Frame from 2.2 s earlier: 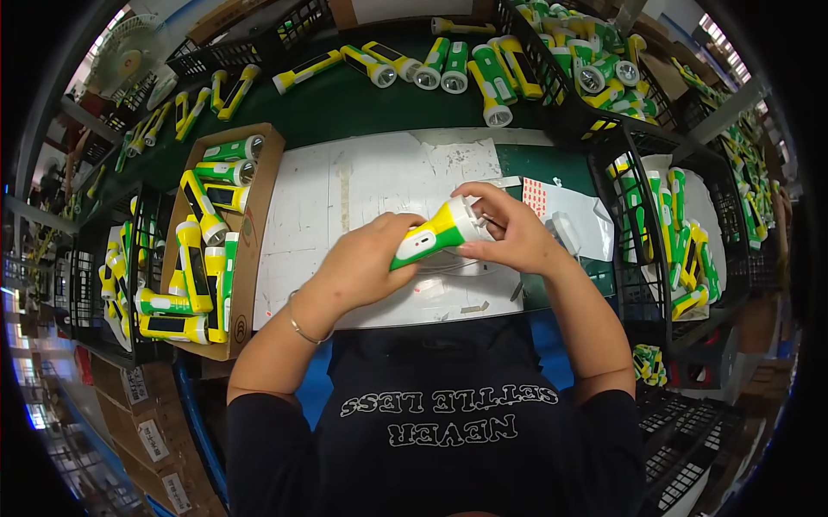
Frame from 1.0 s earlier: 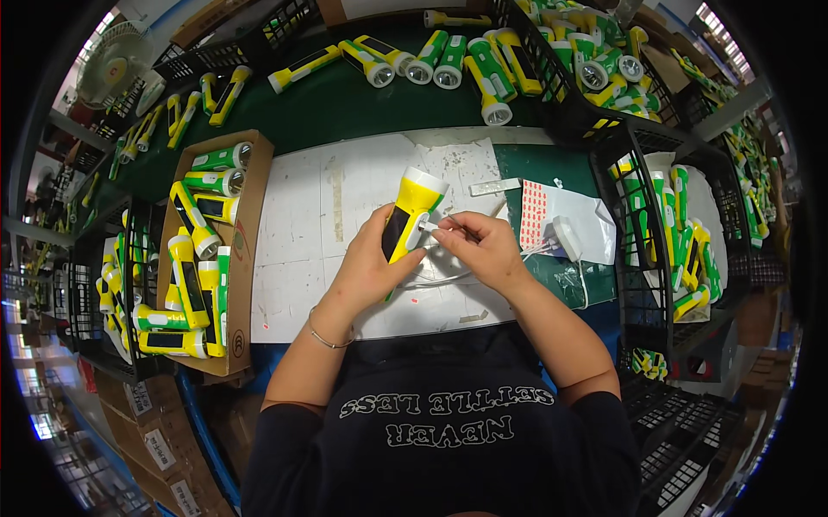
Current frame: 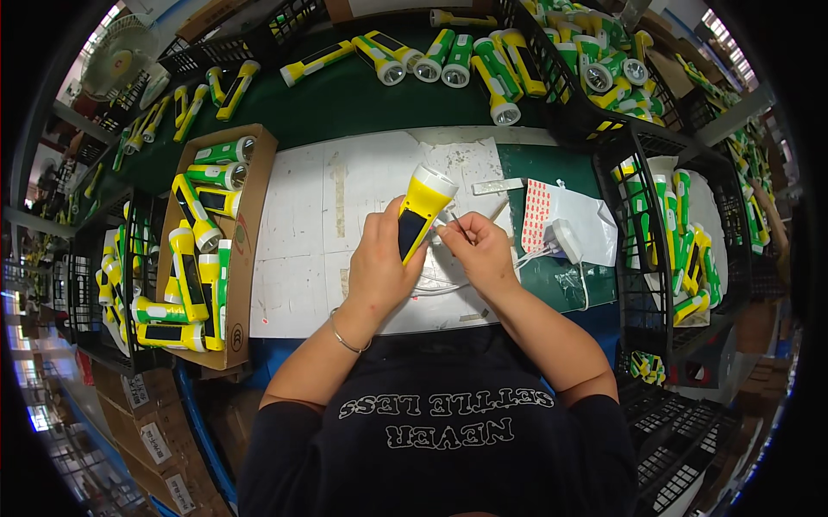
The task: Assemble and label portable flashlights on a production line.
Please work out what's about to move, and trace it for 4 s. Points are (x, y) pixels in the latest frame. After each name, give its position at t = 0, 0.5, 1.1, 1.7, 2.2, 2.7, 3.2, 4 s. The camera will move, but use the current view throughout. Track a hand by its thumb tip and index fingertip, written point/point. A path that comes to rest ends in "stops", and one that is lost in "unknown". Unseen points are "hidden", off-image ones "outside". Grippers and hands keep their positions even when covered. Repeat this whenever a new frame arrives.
green and yellow flashlight: (418, 220) (349, 218) (658, 189) (671, 226) hidden hidden hidden hidden
green and yellow flashlight: (378, 59) (378, 59) (378, 59) (385, 59) (394, 126) (443, 232) (449, 242) (414, 247)
white multi-head charging cable: (446, 287) (438, 262) (508, 270) stops
left hand: (422, 250)/(401, 200) (322, 210)/(370, 181) (404, 177)/(422, 154) (413, 95)/(399, 69) (356, 112)/(345, 64) (435, 203)/(427, 141) (456, 243)/(439, 178) (407, 210)/(432, 212)
right hand: (438, 231)/(442, 234) (445, 253)/(454, 236) (601, 241)/(619, 219) (663, 256)/(670, 270) (687, 245)/(693, 254) (450, 284)/(424, 268) (464, 273)/(434, 275) (460, 269)/(460, 279)

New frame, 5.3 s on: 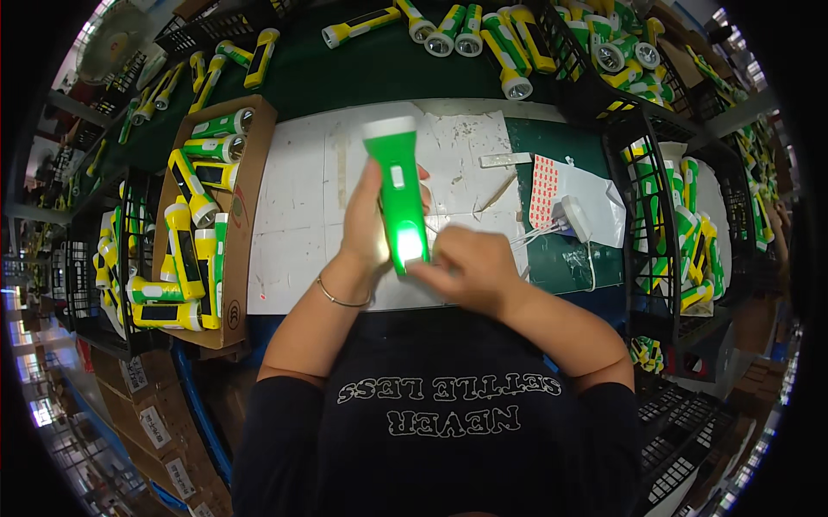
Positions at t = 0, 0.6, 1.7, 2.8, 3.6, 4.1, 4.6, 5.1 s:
green and yellow flashlight: (400, 194) (426, 223) (393, 212) (394, 173) (671, 192) stops
green and yellow flashlight: (505, 65) (505, 65) (505, 65) (505, 65) (502, 62) (429, 95) (453, 175) (423, 197)
white multi-head charging cable: (517, 240) (517, 240) (433, 262) (469, 255) stops
left hand: (372, 161)/(417, 173) (423, 244)/(422, 190) (412, 225)/(392, 187) (426, 186)/(404, 151) (529, 115)/(521, 87) (438, 59)/(417, 35) (449, 139)/(464, 134) (413, 158)/(437, 173)
right hand: (411, 275)/(447, 267) (458, 241)/(447, 182) (413, 220)/(417, 209) (427, 241)/(433, 207) (669, 216)/(680, 240) (699, 217)/(699, 228) (451, 243)/(440, 231) (458, 248)/(454, 250)

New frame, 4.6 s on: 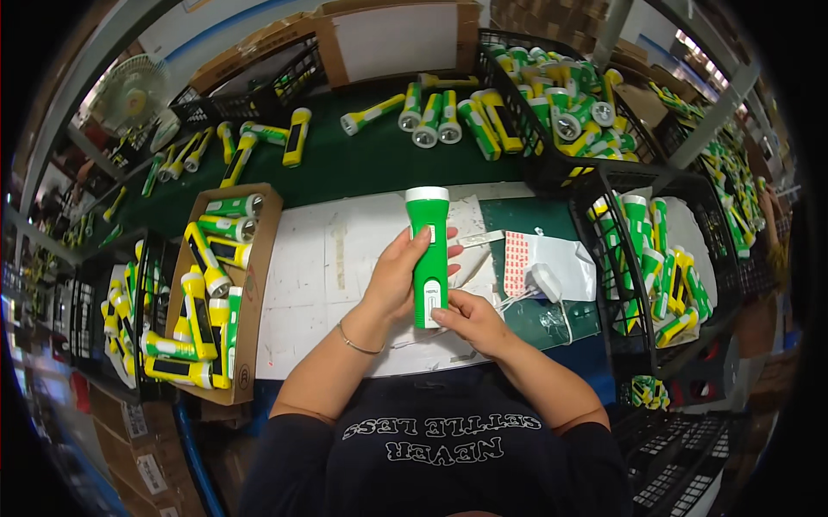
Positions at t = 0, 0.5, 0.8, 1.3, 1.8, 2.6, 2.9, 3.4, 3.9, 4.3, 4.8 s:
green and yellow flashlight: (430, 258) (407, 278) (405, 278) (387, 271) (406, 299) (383, 310) (375, 299) (397, 282) (407, 283) (408, 277) (438, 250)
white multi-head charging cable: (507, 302) (507, 302) (507, 302) (507, 302) (507, 302) (507, 302) (414, 331) (429, 334) (434, 337) (434, 333) (437, 328)
thin dark metal tool: hidden hidden hidden hidden hidden hidden (418, 307) (438, 284) (443, 289) (445, 284) hidden
left hand: (423, 229)/(437, 221) (397, 246)/(419, 256) (400, 248)/(413, 253) (362, 238)/(392, 244) (424, 287)/(416, 270) (399, 329)/(390, 293) (394, 314)/(373, 275) (408, 306)/(388, 264) (413, 303)/(397, 261) (416, 295)/(397, 255) (434, 251)/(438, 220)
right hand: (432, 315)/(423, 306) (438, 319)/(436, 322) (440, 315)/(447, 309) (417, 395)/(435, 388) (447, 273)/(458, 263) (411, 320)/(418, 294) (407, 313)/(410, 305) (420, 297)/(423, 306) (424, 294)/(428, 306) (426, 290)/(430, 301) (436, 316)/(445, 282)

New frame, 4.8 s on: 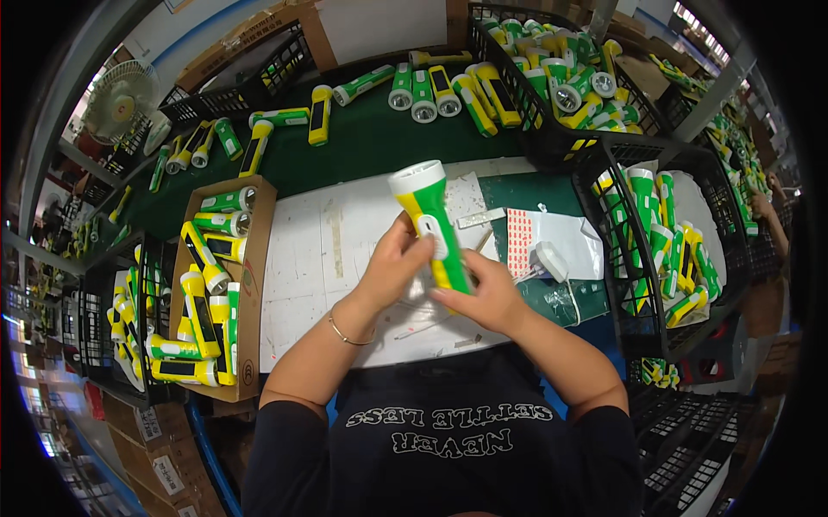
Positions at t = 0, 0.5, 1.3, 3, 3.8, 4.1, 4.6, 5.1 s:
green and yellow flashlight: (433, 233) (667, 226) (660, 215) stops
green and yellow flashlight: (320, 114) (318, 116) (387, 213) (397, 284) (367, 279) (363, 279) (393, 269) (399, 263)
white multi-head charging cable: (433, 323) (433, 323) (433, 323) (433, 323) (433, 323) (409, 322) (428, 315) (428, 315)
thin dark metal tool: hidden hidden hidden hidden hidden (404, 296) (439, 263) (443, 265)
left hand: (427, 235)/(432, 201) (332, 141)/(306, 130) (372, 187)/(400, 192) (412, 272)/(406, 254) (378, 316)/(368, 276) (380, 305)/(363, 267) (398, 299)/(382, 256) (399, 291)/(385, 247)
right hand: (434, 302)/(443, 266) (660, 255)/(671, 267) (660, 244)/(675, 226) (436, 267)/(461, 260) (421, 292)/(419, 259) (399, 306)/(402, 292) (415, 280)/(420, 281) (418, 275)/(425, 279)

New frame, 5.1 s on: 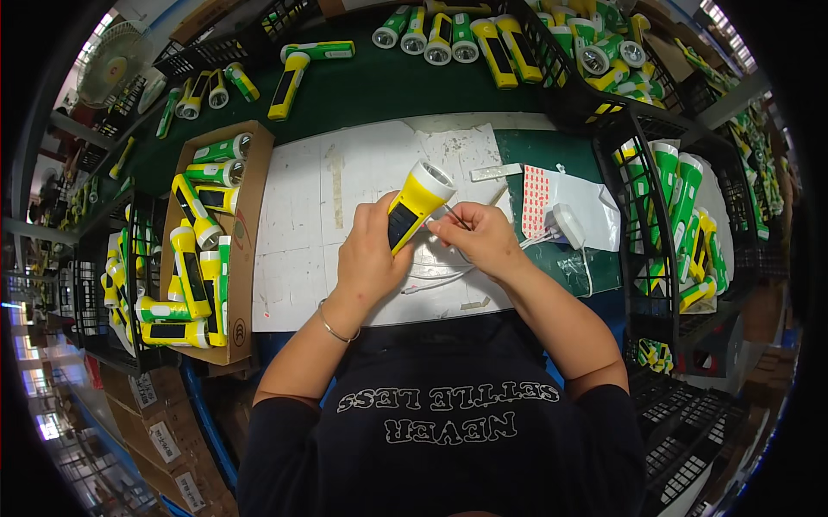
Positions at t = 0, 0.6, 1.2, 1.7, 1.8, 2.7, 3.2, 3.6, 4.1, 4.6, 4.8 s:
green and yellow flashlight: (411, 213) (430, 210) (426, 211) (389, 190) (411, 193) (672, 172) (695, 170) hidden hidden hidden hidden
green and yellow flashlight: (288, 85) (288, 85) (288, 85) (288, 85) (288, 85) (340, 72) (388, 210) (402, 213) (396, 220) (378, 218) (398, 232)
white multi-head charging cable: (440, 274) (451, 277) (452, 277) stops
left hand: (407, 245)/(395, 196) (427, 236)/(417, 193) (433, 238)/(410, 195) (419, 226)/(394, 177) (439, 238)/(426, 176) (335, 117)/(346, 97) (381, 174)/(414, 177) (395, 176)/(423, 184) (394, 183)/(411, 185) (356, 178)/(388, 182) (395, 195)/(409, 189)
right hand: (430, 229)/(437, 233) (451, 228)/(460, 231) (449, 225)/(456, 226) (441, 253)/(450, 205) (439, 260)/(445, 215) (668, 209)/(697, 191) (690, 199)/(705, 199) (652, 155)/(665, 147) (434, 253)/(441, 244) (421, 339)/(439, 331) (404, 268)/(441, 265)

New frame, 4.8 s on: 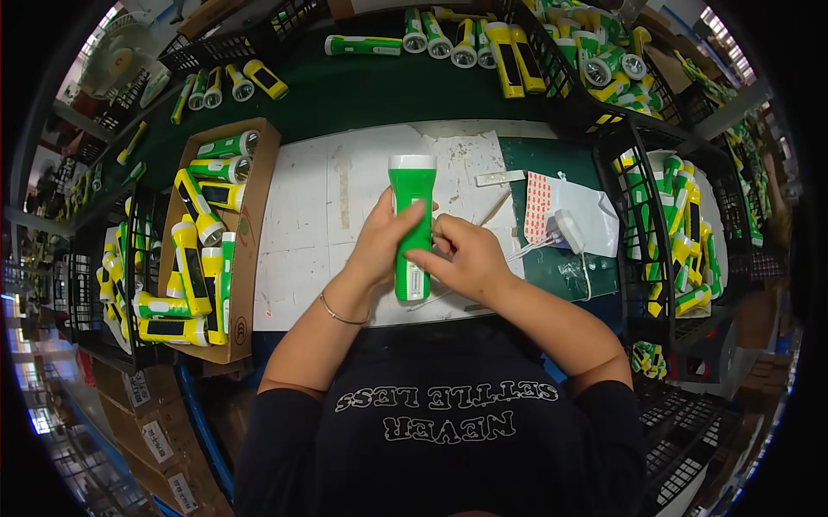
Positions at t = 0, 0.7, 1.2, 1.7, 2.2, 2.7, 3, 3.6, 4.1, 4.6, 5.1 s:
green and yellow flashlight: (413, 229) (411, 235) (373, 231) (411, 220) (418, 218) (375, 201) (451, 194) (678, 207) (674, 225) stops
green and yellow flashlight: hidden hidden (499, 65) (499, 65) (499, 65) (499, 65) (499, 65) (499, 65) (492, 96) (437, 217) (414, 230)
white multi-head charging cable: (440, 295) (440, 295) (428, 288) (447, 268) (446, 274) (444, 272) (454, 276) (454, 276) (454, 276) (454, 276) hidden
thin dark metal tool: hidden hidden (413, 251) (459, 214) (458, 219) (466, 225) hidden hidden hidden hidden hidden
left hand: (405, 195)/(418, 190) (359, 273)/(362, 242) (390, 250)/(373, 213) (422, 245)/(403, 202) (419, 243)/(403, 197) (383, 191)/(383, 185) (395, 169)/(422, 159) (494, 82)/(468, 79) (479, 79)/(494, 90) (428, 180)/(451, 197) (406, 198)/(428, 208)
right hand: (412, 267)/(449, 265) (471, 251)/(460, 191) (411, 264)/(417, 250) (434, 229)/(435, 229) (437, 230)/(438, 233) (444, 240)/(449, 226) (463, 261)/(458, 240) (666, 244)/(675, 253) (688, 235)/(692, 234) (590, 254)/(596, 243) (445, 266)/(453, 260)

